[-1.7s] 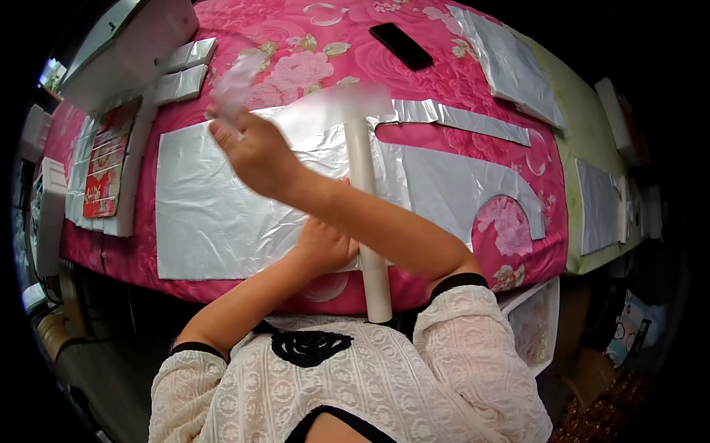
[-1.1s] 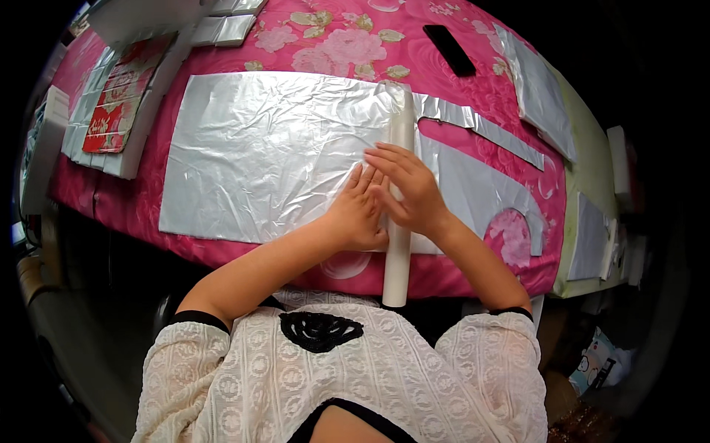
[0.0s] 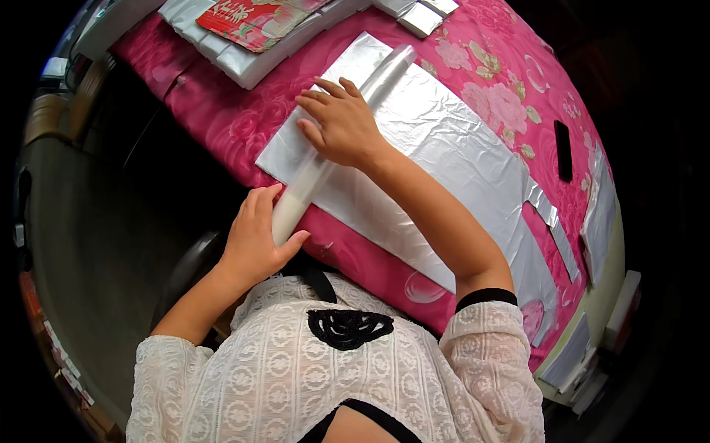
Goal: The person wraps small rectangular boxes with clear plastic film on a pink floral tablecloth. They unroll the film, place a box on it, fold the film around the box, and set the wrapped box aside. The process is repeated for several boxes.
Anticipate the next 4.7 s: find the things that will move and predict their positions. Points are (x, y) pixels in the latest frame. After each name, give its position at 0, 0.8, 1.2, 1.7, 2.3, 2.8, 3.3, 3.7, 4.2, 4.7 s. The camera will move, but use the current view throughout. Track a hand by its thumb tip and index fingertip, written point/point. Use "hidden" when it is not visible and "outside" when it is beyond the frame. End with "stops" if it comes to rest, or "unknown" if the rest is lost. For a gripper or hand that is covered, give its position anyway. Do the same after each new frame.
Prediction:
white roller tube: (336, 146) (394, 152) (418, 161) (378, 196) (347, 218) (310, 250) (407, 207) (434, 182) (485, 180) (437, 211)
thin translucent plastic apron: (338, 124) (418, 130) (452, 144) (414, 177) (381, 197) (452, 170) (421, 175) (439, 176) (431, 193) (422, 186)
left hand: (297, 230)/(280, 184) (368, 262)/(375, 235) (391, 264)/(411, 236) (361, 231)/(354, 235) (322, 264)/(323, 256) (269, 285)/(279, 278) (378, 215)/(405, 185) (376, 273)/(407, 224) (384, 290)/(408, 243) (376, 293)/(401, 251)
right hand: (306, 125)/(306, 96) (426, 105)/(414, 87) (445, 146)/(435, 117) (439, 141)/(438, 133) (444, 150)/(439, 154) (516, 143)/(514, 145) (478, 127)/(474, 129) (480, 123)/(477, 124) (488, 199)/(495, 177) (451, 227)/(449, 201)

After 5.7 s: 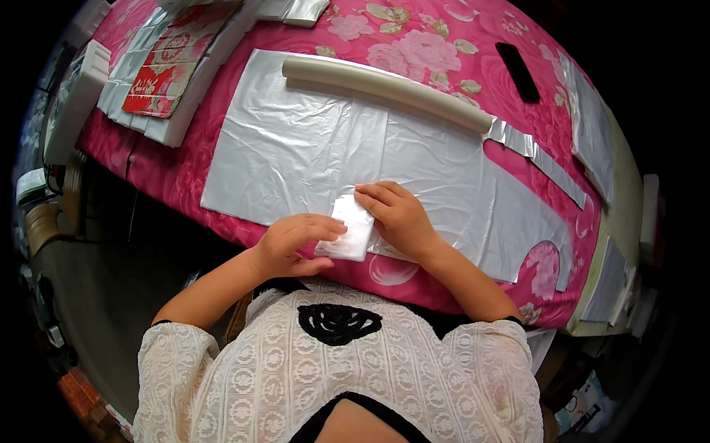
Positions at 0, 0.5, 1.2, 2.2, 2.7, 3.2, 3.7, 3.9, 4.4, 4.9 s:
white roller tube: (390, 87) (390, 87) (390, 87) (390, 87) (390, 87) (390, 87) (390, 87) (390, 87) (390, 87) (393, 111)
thin translucent plastic apron: (357, 199) (358, 183) (365, 154) (364, 168) (374, 179) (367, 184) (293, 260) (291, 133) (310, 14) (306, 8)
left hand: (330, 266)/(337, 236) (343, 200)/(349, 172) (355, 201)/(361, 171) (348, 181)/(332, 141) (386, 215)/(367, 147) (325, 251)/(328, 248) (283, 261)/(280, 249) (266, 219)/(257, 187) (289, 194)/(288, 161) (336, 216)/(348, 180)
right hand: (374, 215)/(358, 194) (379, 191)/(373, 184) (377, 176)/(372, 145) (378, 174)/(385, 187) (376, 189)/(391, 185) (336, 182)/(341, 144) (305, 243)/(303, 235) (318, 127)/(320, 124) (311, 25)/(326, 28) (446, 156)/(457, 128)

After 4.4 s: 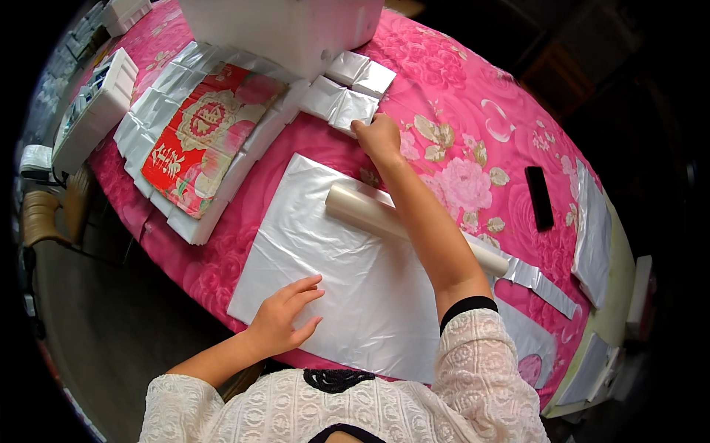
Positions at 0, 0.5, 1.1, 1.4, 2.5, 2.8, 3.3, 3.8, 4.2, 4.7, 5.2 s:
white roller tube: (413, 228) (423, 244) (458, 329) (464, 338) (460, 338) (457, 342) (455, 338) (455, 338) (455, 338) (424, 330) (307, 279)
thin translucent plastic apron: hidden (397, 281) (397, 281) (411, 285) (367, 258) (362, 251) (367, 253) (344, 254) (349, 244) (346, 238) (302, 225)
left hand: (319, 320)/(323, 294) (359, 343)/(375, 317) (444, 375)/(465, 343) (449, 379)/(472, 353) (439, 334)/(466, 316) (441, 339)/(459, 307) (436, 338)/(456, 307) (434, 336)/(452, 306) (438, 337)/(458, 306) (372, 309)/(387, 277) (267, 345)/(257, 315)
right hand: (354, 123)/(368, 126) (461, 290)/(476, 265) (533, 344)/(541, 333) (540, 350)/(543, 350) (417, 404)/(426, 406) (457, 349)/(454, 356) (550, 265)/(547, 260) (427, 284)/(441, 242) (398, 350)/(412, 329) (382, 371)/(379, 339) (295, 297)/(282, 263)

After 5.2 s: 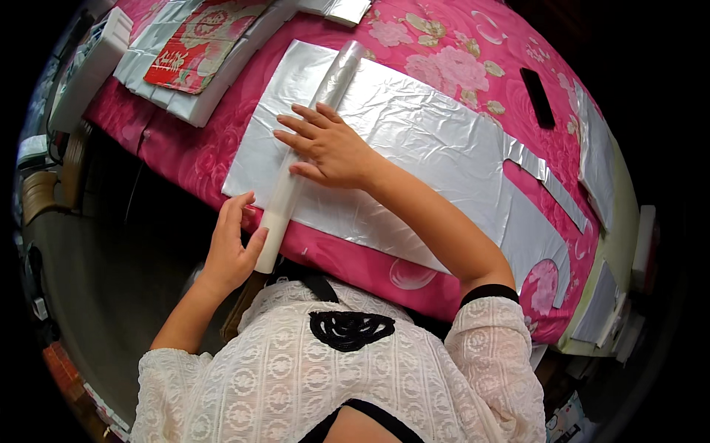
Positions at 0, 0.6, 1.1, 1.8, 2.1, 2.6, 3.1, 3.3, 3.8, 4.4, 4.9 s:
white roller tube: (305, 155) (328, 153) (391, 163) (342, 233) (312, 256) (381, 227) (412, 206) (412, 206) (477, 196) (451, 118) (449, 121)
thin translucent plastic apron: (300, 138) (339, 127) (429, 132) (371, 211) (439, 178) (417, 190) (427, 183) (417, 182) (410, 196) (405, 202) (405, 228)
left hand: (262, 228)/(251, 194) (287, 245)/(324, 228) (353, 198)/(363, 206) (309, 275)/(317, 281) (275, 302)/(286, 291) (340, 235)/(356, 207) (375, 294)/(400, 243) (379, 296)/(402, 246) (379, 294)/(403, 249) (358, 285)/(382, 270) (364, 282)/(391, 259)
right hand: (292, 169)/(278, 134) (334, 91)/(338, 74) (385, 154)/(395, 135) (435, 153)/(433, 161) (503, 146)/(500, 149) (472, 132)/(470, 135) (468, 120)/(468, 117) (436, 202)/(445, 164) (488, 227)/(497, 198) (457, 135)/(456, 109) (407, 243)/(402, 219)

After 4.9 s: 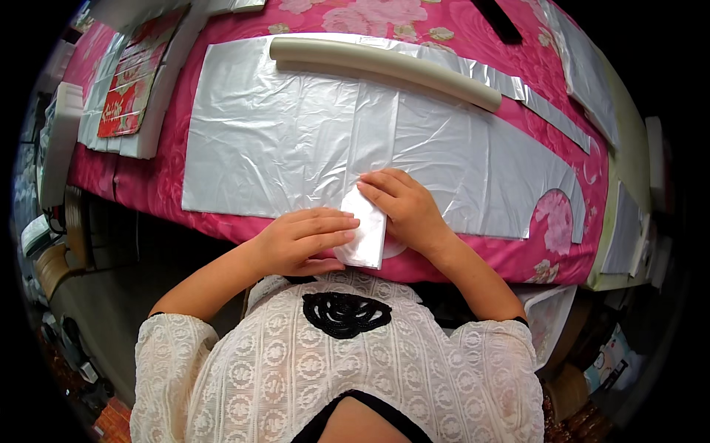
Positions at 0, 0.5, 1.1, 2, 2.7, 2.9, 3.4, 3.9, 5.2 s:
white roller tube: (390, 63) (390, 63) (390, 63) (390, 63) (390, 63) (390, 63) (390, 63) (390, 63) (422, 185)
thin translucent plastic apron: (366, 194) (373, 153) (372, 140) (374, 161) (377, 157) (379, 156) (341, 177) (280, 209) outside
left hand: (336, 261)/(354, 232) (344, 188)/(353, 159) (369, 204)/(372, 156) (357, 199)/(355, 157) (394, 197)/(376, 133) (395, 203)/(373, 131) (291, 256)/(298, 251) (256, 237)/(247, 212) (430, 213)/(441, 161)
right hand: (377, 209)/(362, 185) (389, 180)/(389, 179) (388, 166)/(395, 131) (394, 184)/(390, 179) (389, 156)/(397, 178) (389, 168)/(401, 174) (303, 193)/(310, 143) (299, 199)/(298, 193) (526, 184)/(532, 164)

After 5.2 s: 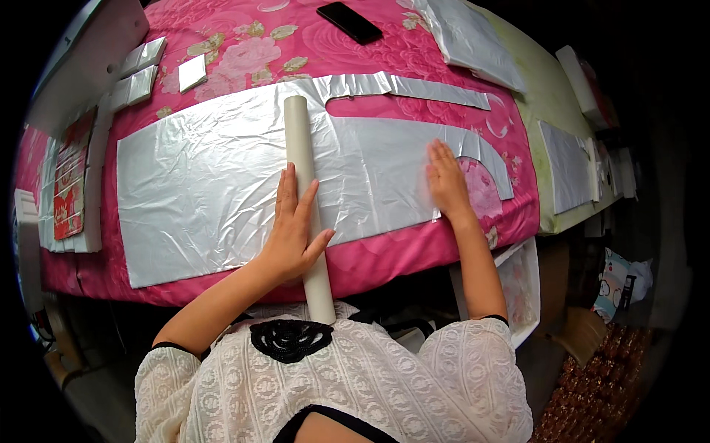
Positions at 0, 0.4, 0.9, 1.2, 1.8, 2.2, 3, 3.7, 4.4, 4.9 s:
white roller tube: (306, 208) (330, 201) (327, 200) (334, 201) (339, 202) (332, 199) stops
thin translucent plastic apron: (277, 183) (290, 181) (263, 179) (248, 184) (241, 187) (238, 188) (240, 180) (239, 171) (232, 184) (246, 180)
left hand: (325, 230)/(316, 181) (345, 212)/(344, 175) (238, 193)/(243, 194) (178, 200)/(181, 202) (315, 195)/(314, 156) (317, 197)/(310, 157) (317, 200)/(311, 158) (330, 198)/(322, 158) (251, 231)/(232, 189) (221, 237)/(205, 201)
right hand: (428, 167)/(430, 145) (484, 159)/(486, 158) (317, 278)/(334, 256) (340, 278)/(363, 274) (344, 278)/(369, 277) (314, 113)/(320, 136) (481, 32)/(464, 16) (96, 293)/(81, 213) (215, 154)/(226, 121) (430, 83)/(424, 70)

